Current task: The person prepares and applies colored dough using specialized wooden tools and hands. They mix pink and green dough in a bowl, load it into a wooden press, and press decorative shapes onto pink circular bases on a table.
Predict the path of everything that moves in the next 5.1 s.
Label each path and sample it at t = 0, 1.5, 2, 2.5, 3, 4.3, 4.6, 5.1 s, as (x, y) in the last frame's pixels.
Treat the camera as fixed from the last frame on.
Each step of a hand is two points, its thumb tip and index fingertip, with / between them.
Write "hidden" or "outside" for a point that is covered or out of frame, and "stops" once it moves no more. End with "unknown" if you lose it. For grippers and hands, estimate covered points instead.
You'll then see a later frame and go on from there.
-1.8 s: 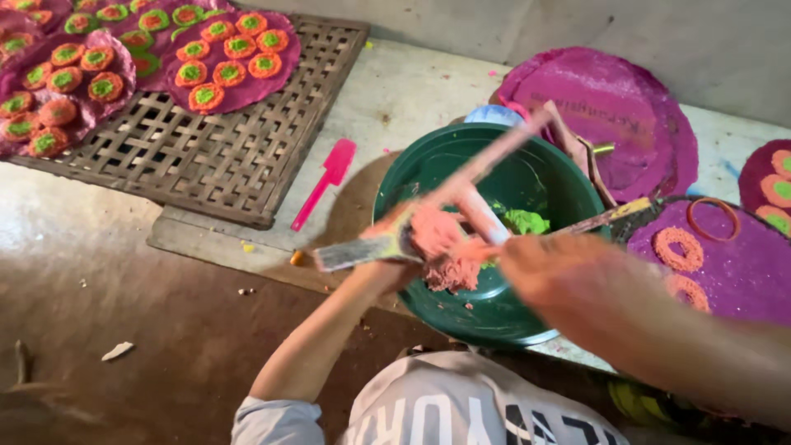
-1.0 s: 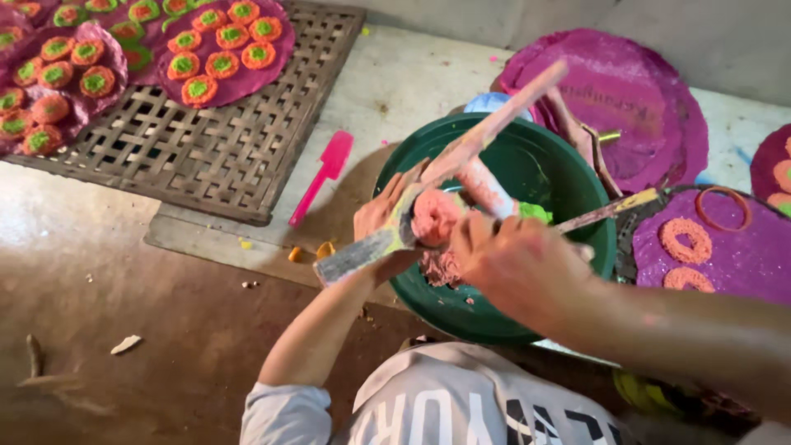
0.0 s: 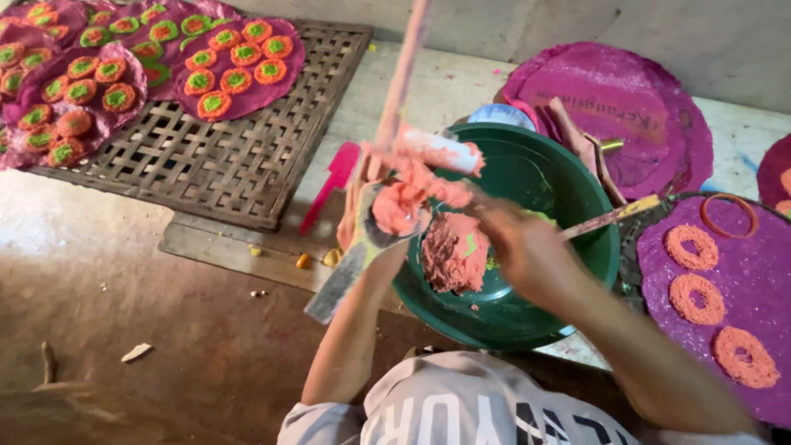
wooden press handle with brass barrel: (381, 222) (598, 344) (752, 391) outside outside (729, 309) (708, 285) (709, 287)
wooden press handle with white plunger: (393, 138) outside outside outside outside outside (766, 266) (758, 266)
wooden spatula coated in pink dough: (463, 195) (434, 269) stops
round woven tray with purple sheet: (723, 303) (723, 303) (723, 303) (634, 316) (675, 308) (734, 299) stops
left hand: (417, 209)/(389, 165) (626, 383)/(629, 341) (788, 432)/(786, 396) (613, 214)/(613, 214) (578, 321)/(557, 290) (672, 221)/(707, 197) (615, 199)/(649, 190) (617, 197)/(637, 195)
right hand: (488, 239)/(478, 215) (787, 405)/outside outside outside outside outside outside/(761, 303) outside/(773, 322)

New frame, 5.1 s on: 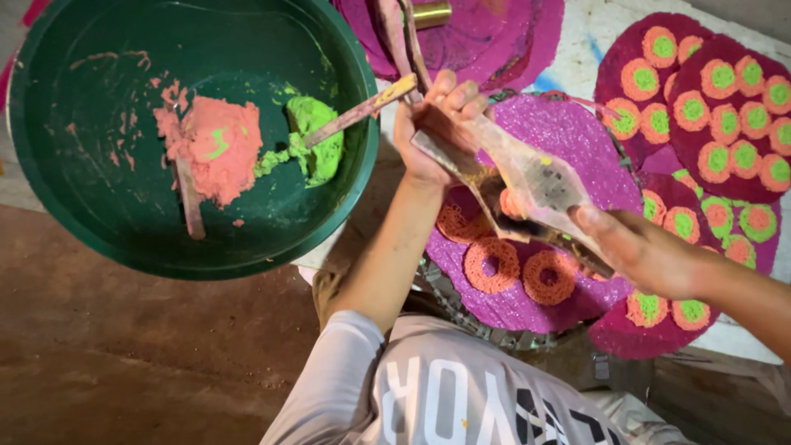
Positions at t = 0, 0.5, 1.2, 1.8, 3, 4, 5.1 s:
wooden press handle with brass barrel: (504, 210) (474, 216) (654, 200) (533, 203) (528, 173) (719, 229) (557, 210)
wooden press handle with white plunger: (550, 185) (510, 194) (749, 219) (588, 176) (556, 152) (785, 247) (575, 193)
thin orange plastic ring: (462, 216) (462, 216) (454, 209) (499, 174) (499, 174) (525, 221) (522, 218)
left hand: (413, 102)/(434, 99) (384, 91)/(420, 100) (449, 233)/(456, 146) (450, 46)/(527, 49) (465, 45)/(481, 61) (514, 249)/(510, 208) (464, 104)/(484, 132)
right hand: (584, 213)/(567, 237) (550, 219)/(541, 265) (780, 279)/(675, 215) (619, 199)/(576, 227) (592, 168)/(582, 225) outside/(718, 255) (611, 213)/(613, 242)

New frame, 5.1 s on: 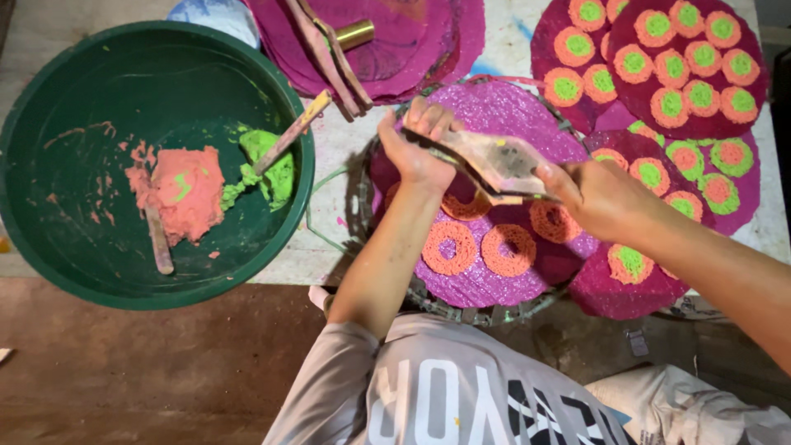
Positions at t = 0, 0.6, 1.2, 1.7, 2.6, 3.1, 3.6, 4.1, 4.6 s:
wooden press handle with brass barrel: (494, 180) (516, 184) (677, 231) (678, 273) (257, 383) (0, 210) (17, 206) (6, 197) (2, 186)
wooden press handle with white plunger: (507, 161) (539, 162) (709, 240) (711, 280) (348, 358) outside outside outside outside
wooden spatula coated in pink dough: (157, 237) (157, 237) (157, 237) (157, 237) (157, 237) (157, 237) (153, 119) (168, 182) (179, 195)
thin orange plastic ring: (466, 195) (466, 195) (486, 205) (561, 212) (247, 213) stops
left hand: (387, 104)/(411, 124) (415, 109)/(452, 116) (485, 236)/(484, 152) (557, 272)/(605, 171) (216, 398)/(241, 357) (32, 263)/(66, 233) (53, 187)/(26, 169) (38, 180)/(10, 157) (43, 183)/outside
right hand: (541, 172)/(559, 200) (586, 172)/(593, 207) (741, 296)/(658, 276) (693, 344)/(648, 320) (366, 348)/(395, 342) (77, 85)/outside (178, 140)/(190, 130) (192, 201)/(197, 196) (207, 206)/(194, 192)

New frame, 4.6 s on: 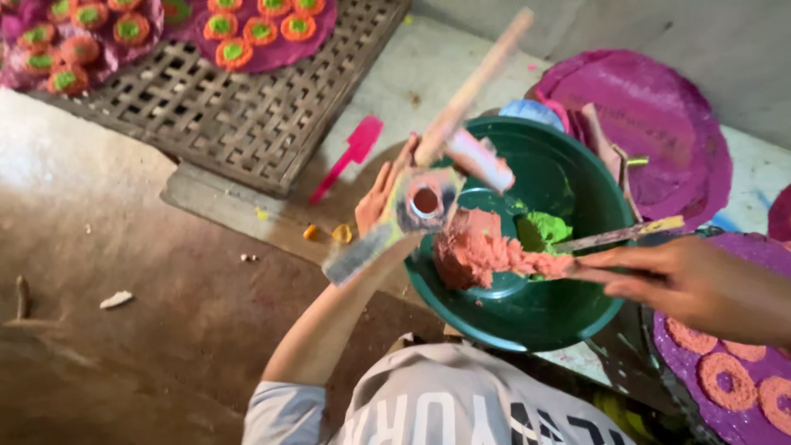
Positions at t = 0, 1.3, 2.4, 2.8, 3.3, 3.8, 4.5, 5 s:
wooden press handle with brass barrel: (424, 200) (436, 189) (412, 201) (419, 193) (417, 183) (406, 175) (574, 316) (731, 440)
wooden press handle with white plunger: (439, 133) (453, 124) (446, 144) (441, 140) (419, 104) (426, 104) outside outside
wooden spatula coated in pink dough: (575, 269) (486, 233) (480, 217) (522, 218) (491, 211) (475, 214) (460, 274) (460, 274)
left hand: (445, 208)/(420, 148) (454, 186)/(433, 149) (450, 213)/(439, 191) (428, 197)/(428, 193) (450, 190)/(410, 134) (427, 184)/(427, 177) (587, 371)/(609, 328) outside
right hand: (597, 288)/(564, 265) (508, 266)/(506, 239) (530, 237)/(524, 221) (562, 249)/(517, 214) (512, 258)/(506, 241) (497, 254)/(495, 243) outside/(749, 275) outside

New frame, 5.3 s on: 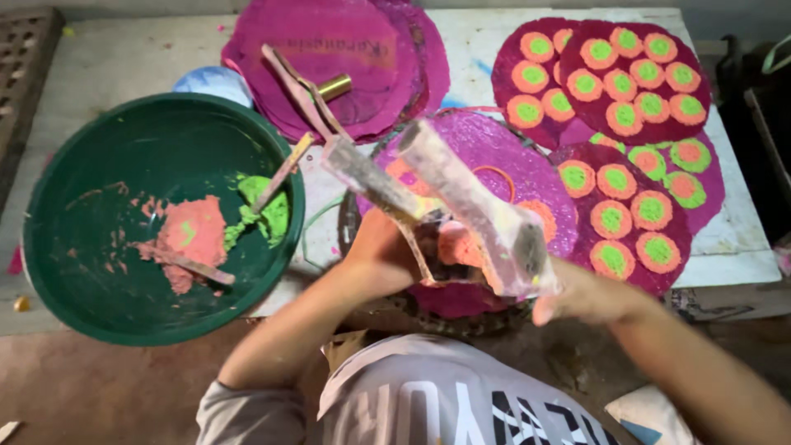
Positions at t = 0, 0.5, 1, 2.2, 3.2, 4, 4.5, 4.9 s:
wooden press handle with brass barrel: (426, 229) (651, 197) (620, 218) (465, 192) (504, 199) (676, 267) (679, 295) (533, 284)
wooden press handle with white plunger: (513, 247) (725, 265) (685, 276) (498, 170) (536, 184) (740, 298) (739, 334) (578, 272)
thin orange plastic ring: (489, 189) (489, 189) (489, 189) (489, 189) (489, 189) (489, 236) (492, 272) (491, 267)
left hand: (445, 246)/(443, 213) (372, 268)/(352, 230) (433, 196)/(447, 185) (388, 111)/(407, 114) (445, 122)/(464, 118) (484, 264)/(491, 198) (477, 291)/(470, 259) (460, 160)/(525, 159)
right hand: (544, 314)/(492, 262) (644, 316)/(622, 240) (618, 328)/(609, 264) (533, 188)/(515, 235) (574, 196)/(571, 251) (770, 345)/(651, 310) (768, 376)/(657, 315) (610, 288)/(572, 319)

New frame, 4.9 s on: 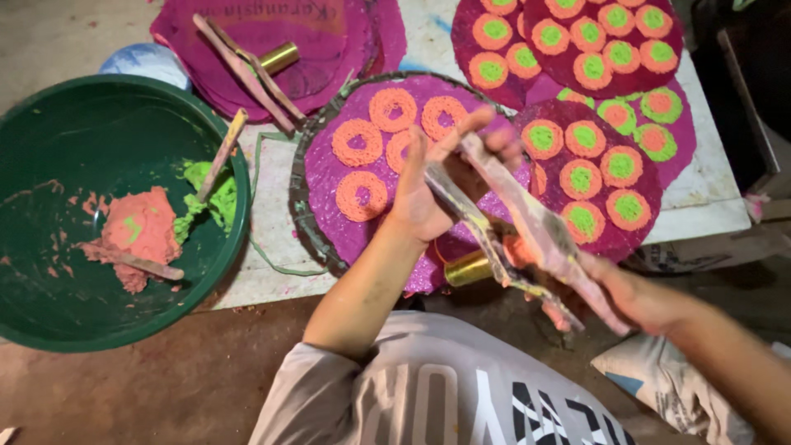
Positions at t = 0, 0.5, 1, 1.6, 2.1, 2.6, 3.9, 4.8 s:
wooden press handle with brass barrel: (501, 257) (459, 232) (471, 215) (539, 218) (646, 247) (541, 257) outside outside
wooden press handle with white plunger: (546, 241) (484, 214) (495, 198) (581, 216) (691, 261) (585, 268) outside outside
wooden spatula coated in pink dough: (138, 262) (138, 262) (138, 262) (138, 262) (138, 262) (138, 262) (138, 262) (106, 220)
thin orange plastic ring: (460, 247) (460, 247) (460, 247) (456, 242) (494, 204) (500, 199) hidden hidden
left hand: (407, 133)/(480, 125) (351, 144)/(380, 162) (374, 134)/(393, 150) (458, 217)/(461, 170) (483, 237)/(490, 151) (499, 329)/(543, 247) outside outside
right hand: (581, 252)/(545, 284) (524, 226)/(546, 279) (527, 211)/(535, 232) (636, 234)/(601, 270) (716, 311)/(620, 295) (592, 348)/(562, 305) (7, 234)/outside (123, 211)/(120, 203)

